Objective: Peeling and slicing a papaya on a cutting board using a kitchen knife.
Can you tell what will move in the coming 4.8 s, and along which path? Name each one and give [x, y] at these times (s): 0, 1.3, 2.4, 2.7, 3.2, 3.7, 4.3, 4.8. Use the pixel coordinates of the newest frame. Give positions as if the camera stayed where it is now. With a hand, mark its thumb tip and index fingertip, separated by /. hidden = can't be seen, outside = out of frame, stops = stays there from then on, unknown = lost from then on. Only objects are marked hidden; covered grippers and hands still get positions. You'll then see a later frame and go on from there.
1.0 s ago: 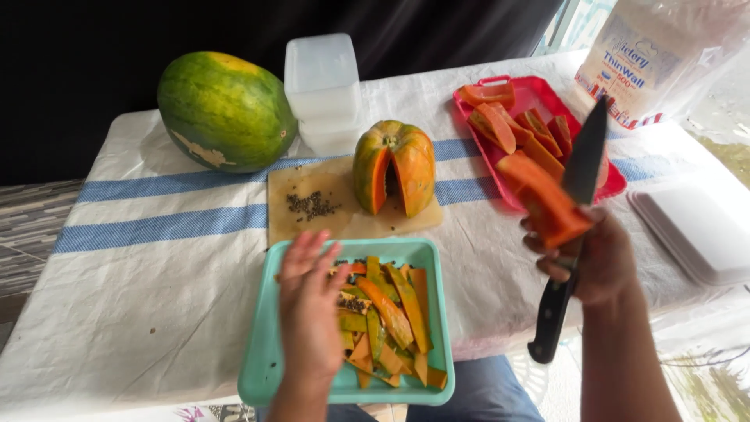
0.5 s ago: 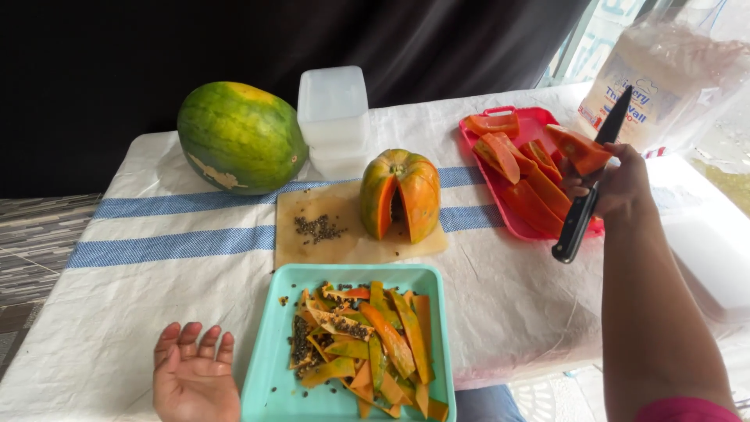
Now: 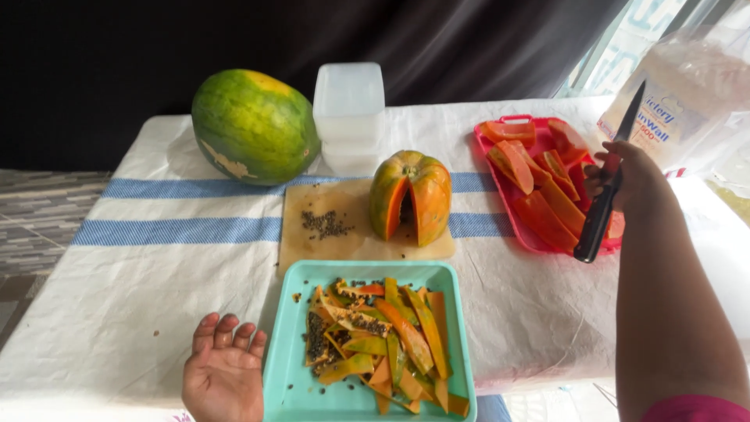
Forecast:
black-handled kitchen knife: [611, 171] [561, 183] [588, 203] [586, 205] [583, 204] [584, 202] stops
unpeeled papaya wedge with seeds: [388, 205] [388, 193] [388, 206] [384, 209] [381, 210] [370, 212] [348, 219] [336, 212]
left hand: [204, 344]/[213, 320] [395, 209]/[369, 171] [394, 208]/[384, 186] [391, 212]/[372, 191] [392, 219]/[372, 210] [377, 222]/[366, 201] [353, 228]/[352, 215] [323, 199]/[337, 206]
right hand: [603, 149]/[602, 159] [527, 205]/[524, 188] [550, 219]/[551, 201] stops

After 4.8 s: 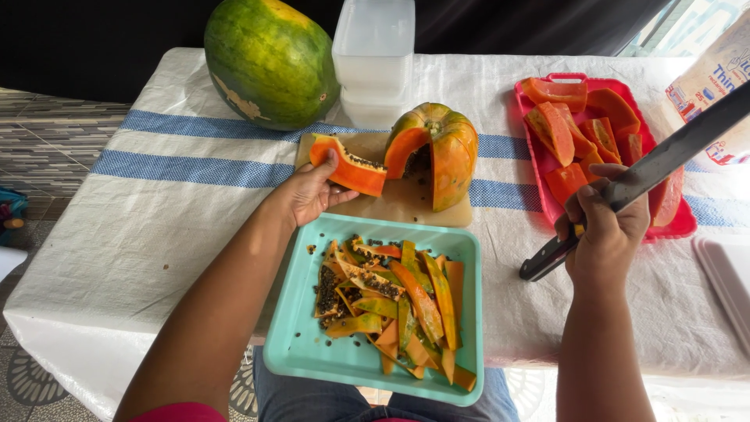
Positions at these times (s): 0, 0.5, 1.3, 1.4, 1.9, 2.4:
black-handled kitchen knife: [637, 179] [562, 179] [503, 248] [499, 242] [481, 232] [495, 237]
unpeeled papaya wedge with seeds: [348, 166] [350, 178] [349, 178] [349, 177] [349, 178] [333, 162]
left hand: [335, 150]/[350, 160] [335, 144]/[350, 159] [347, 149]/[341, 146] [346, 149]/[341, 147] [346, 150]/[341, 147] [317, 138]/[324, 151]
right hand: [585, 194]/[593, 174] [536, 202]/[528, 183] [483, 235]/[449, 208] [482, 233]/[445, 205] [466, 221]/[436, 199] [492, 241]/[474, 215]

